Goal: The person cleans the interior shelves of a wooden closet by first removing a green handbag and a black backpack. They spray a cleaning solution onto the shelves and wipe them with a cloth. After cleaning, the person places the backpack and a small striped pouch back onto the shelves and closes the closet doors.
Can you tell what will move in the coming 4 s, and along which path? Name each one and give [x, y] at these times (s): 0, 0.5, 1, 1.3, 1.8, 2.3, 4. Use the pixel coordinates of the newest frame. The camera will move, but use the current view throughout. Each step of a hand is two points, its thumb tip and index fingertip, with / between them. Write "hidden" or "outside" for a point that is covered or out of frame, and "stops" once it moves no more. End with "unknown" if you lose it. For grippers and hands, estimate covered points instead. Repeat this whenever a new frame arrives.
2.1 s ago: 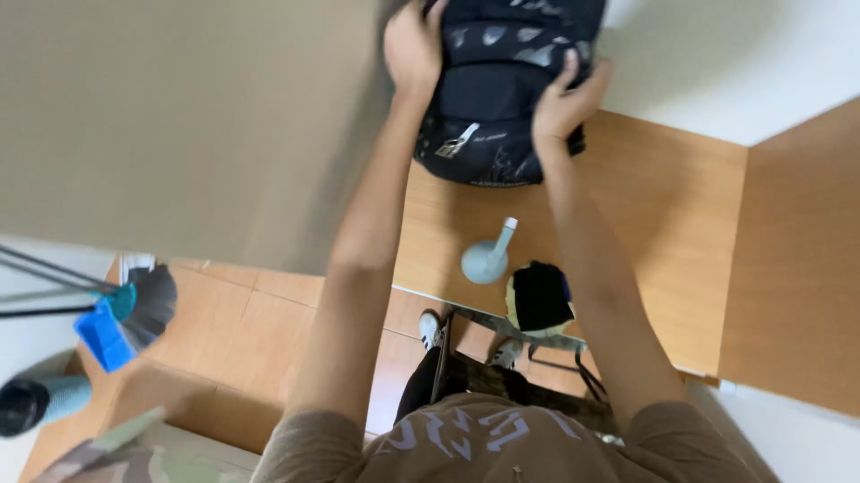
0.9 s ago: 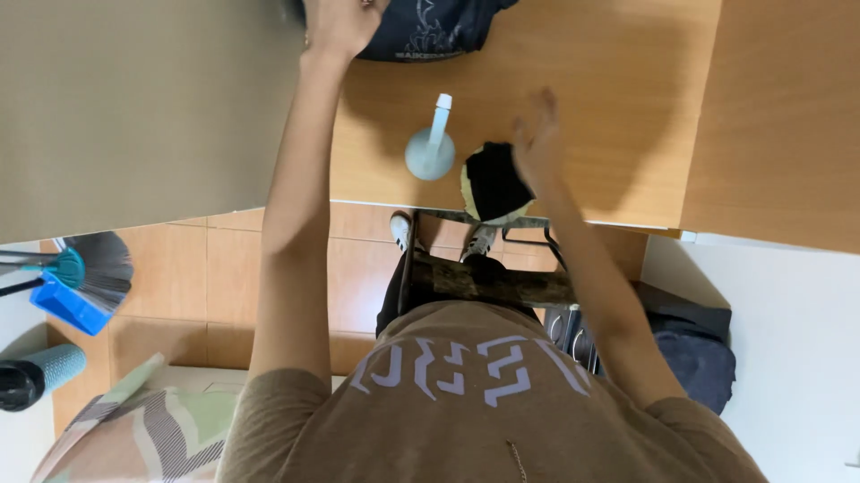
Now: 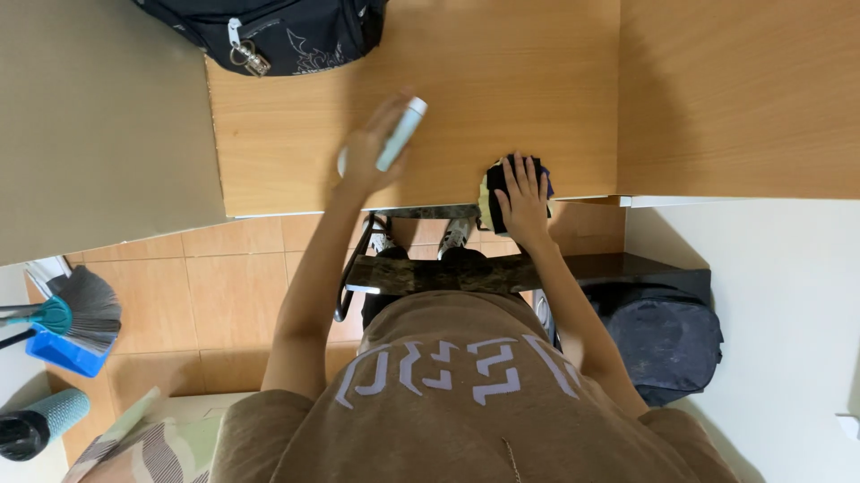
light blue spray bottle: [380, 148] [453, 153] [716, 168] outside outside [648, 101] [422, 11]
black and yellow cleaning cloth: [515, 193] [536, 195] [559, 206] [570, 211] [615, 183] [668, 150] outside
left hand: [406, 133]/[407, 96] [467, 133]/[474, 109] [652, 158]/[696, 111] [696, 81]/[746, 21] outside [578, 133]/[590, 100] [384, 93]/[373, 73]
right hand: [497, 188]/[506, 158] [503, 201]/[510, 164] [503, 215]/[513, 184] [510, 211]/[518, 186] [527, 204]/[531, 177] [587, 167]/[608, 136] outside

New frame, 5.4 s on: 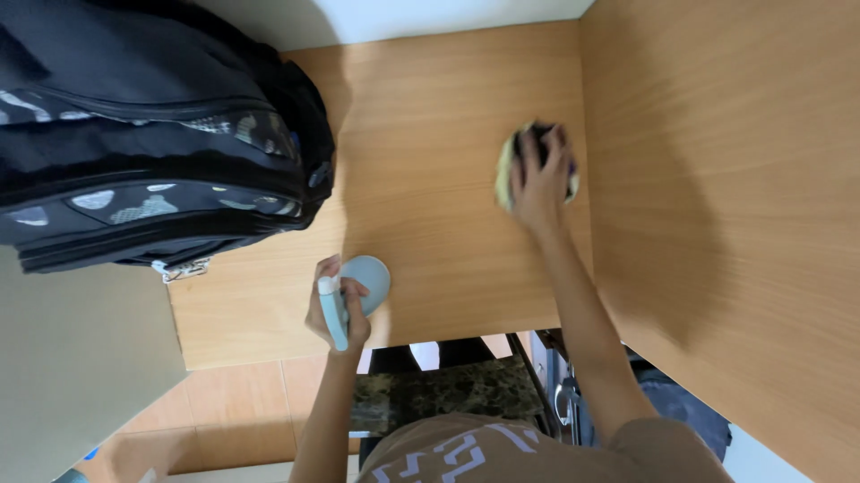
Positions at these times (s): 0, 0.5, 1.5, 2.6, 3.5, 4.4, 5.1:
light blue spray bottle: [352, 295] [340, 298] [347, 308] [368, 307] [485, 333] [502, 326] [507, 306]
black and yellow cleaning cloth: [536, 165] [453, 69] hidden [439, 271] [755, 211] outside outside
left hand: [346, 283]/[333, 264] [336, 285]/[322, 266] [341, 293]/[322, 272] [362, 290]/[347, 266] [495, 320]/[496, 296] [512, 313]/[516, 288] [514, 294]/[515, 266]
right hand: [512, 162]/[526, 129] [428, 62]/[446, 31] unknown

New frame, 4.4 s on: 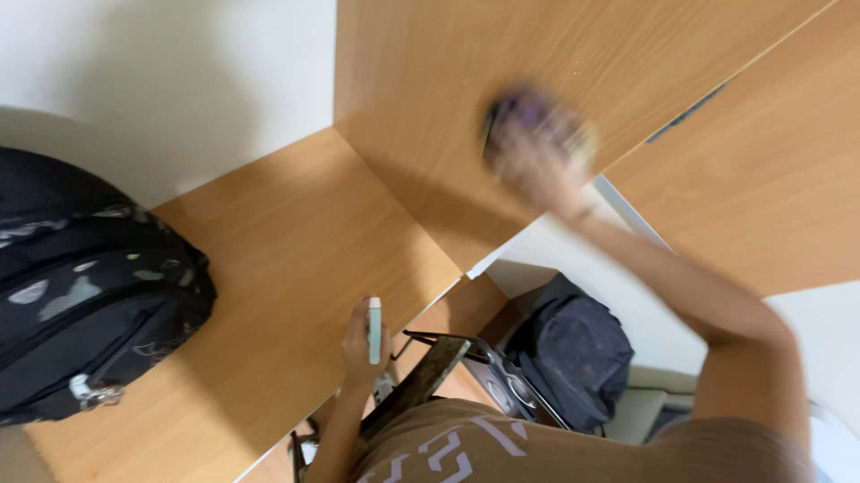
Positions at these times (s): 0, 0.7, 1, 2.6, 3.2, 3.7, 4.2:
light blue spray bottle: [374, 335] [381, 326] [382, 320] hidden [368, 326] [383, 321] [384, 322]
black and yellow cleaning cloth: [535, 137] outside hidden outside outside [575, 7] [425, 169]
right hand: [511, 190]/[488, 164] [566, 18]/outside outside outside outside [518, 44]/[526, 9] [423, 184]/[413, 165]

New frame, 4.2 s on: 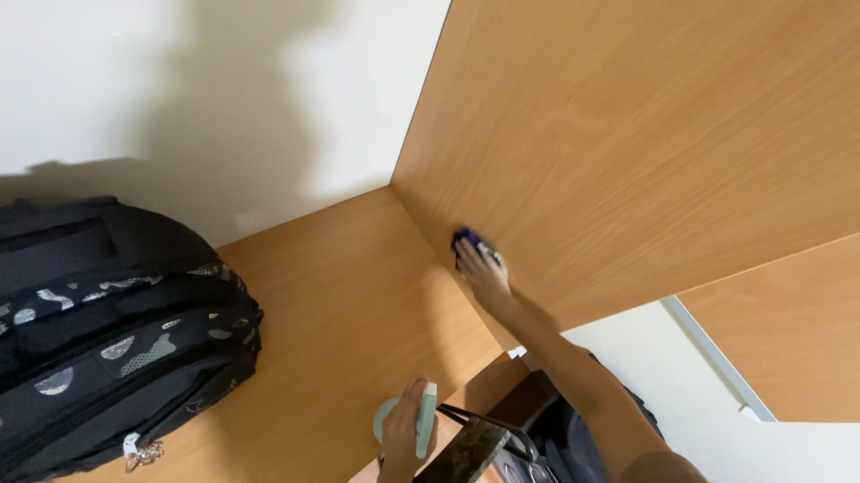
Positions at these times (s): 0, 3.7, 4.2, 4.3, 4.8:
light blue spray bottle: [408, 421] hidden hidden hidden [356, 444]
black and yellow cleaning cloth: [474, 252] hidden outside outside [547, 341]

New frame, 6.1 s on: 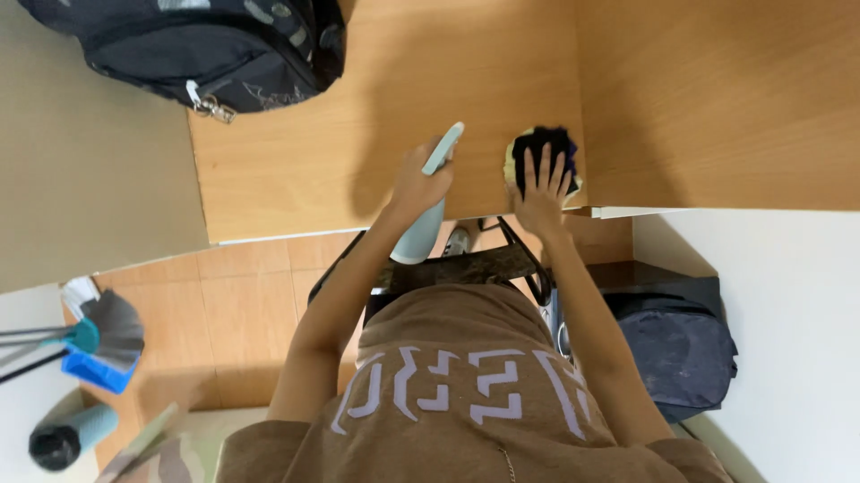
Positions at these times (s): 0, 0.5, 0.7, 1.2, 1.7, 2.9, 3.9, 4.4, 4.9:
light blue spray bottle: [426, 208] [414, 205] [398, 203] [390, 221] [397, 220] [276, 282] [265, 312] stops
black and yellow cleaning cloth: [543, 162] [544, 141] [554, 121] [426, 134] [503, 112] [335, 196] [326, 125] [542, 188] [319, 232]
left hand: [447, 154]/[451, 149] [433, 159]/[435, 154] [408, 171]/[413, 153] [414, 213]/[407, 184] [410, 216]/[404, 184] [291, 278]/[265, 246] [299, 299]/[279, 272] [304, 293]/[293, 266] [308, 296]/[302, 267]
right hand: [508, 183]/[528, 149] [508, 161]/[532, 127] [519, 141]/[544, 107] [413, 172]/[403, 140] [482, 145]/[479, 115] [345, 234]/[319, 221] [314, 150]/[303, 126] [523, 190]/[534, 167] [312, 262]/[299, 237]

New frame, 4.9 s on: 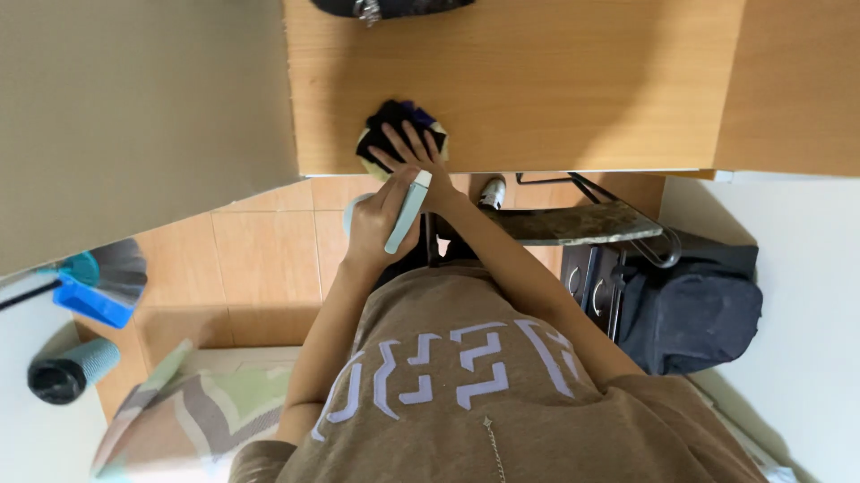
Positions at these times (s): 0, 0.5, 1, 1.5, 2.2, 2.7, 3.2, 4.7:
light blue spray bottle: [388, 215] [365, 223] [304, 238] [156, 260] [111, 287] stops
black and yellow cleaning cloth: [402, 140] [563, 130] [481, 161] [312, 183] [218, 246] stops
plain dark navy backpack: [692, 315] [692, 315] [692, 315] [692, 315] [692, 315] [692, 315] [692, 315] [629, 289]
left hand: [412, 205]/[411, 170] [385, 199]/[386, 167] [336, 210]/[335, 176] [206, 220]/[186, 191] [197, 295]/[159, 293] [358, 381]/[358, 380] [488, 439]/[490, 437] [575, 239]/[579, 213]
right hand: [389, 175]/[378, 144] [530, 138]/[547, 106] [450, 170]/[464, 139] [297, 210]/[289, 178] [264, 281]/[283, 235] [437, 396]/[447, 383] [512, 434]/[515, 422] [568, 318]/[578, 328]

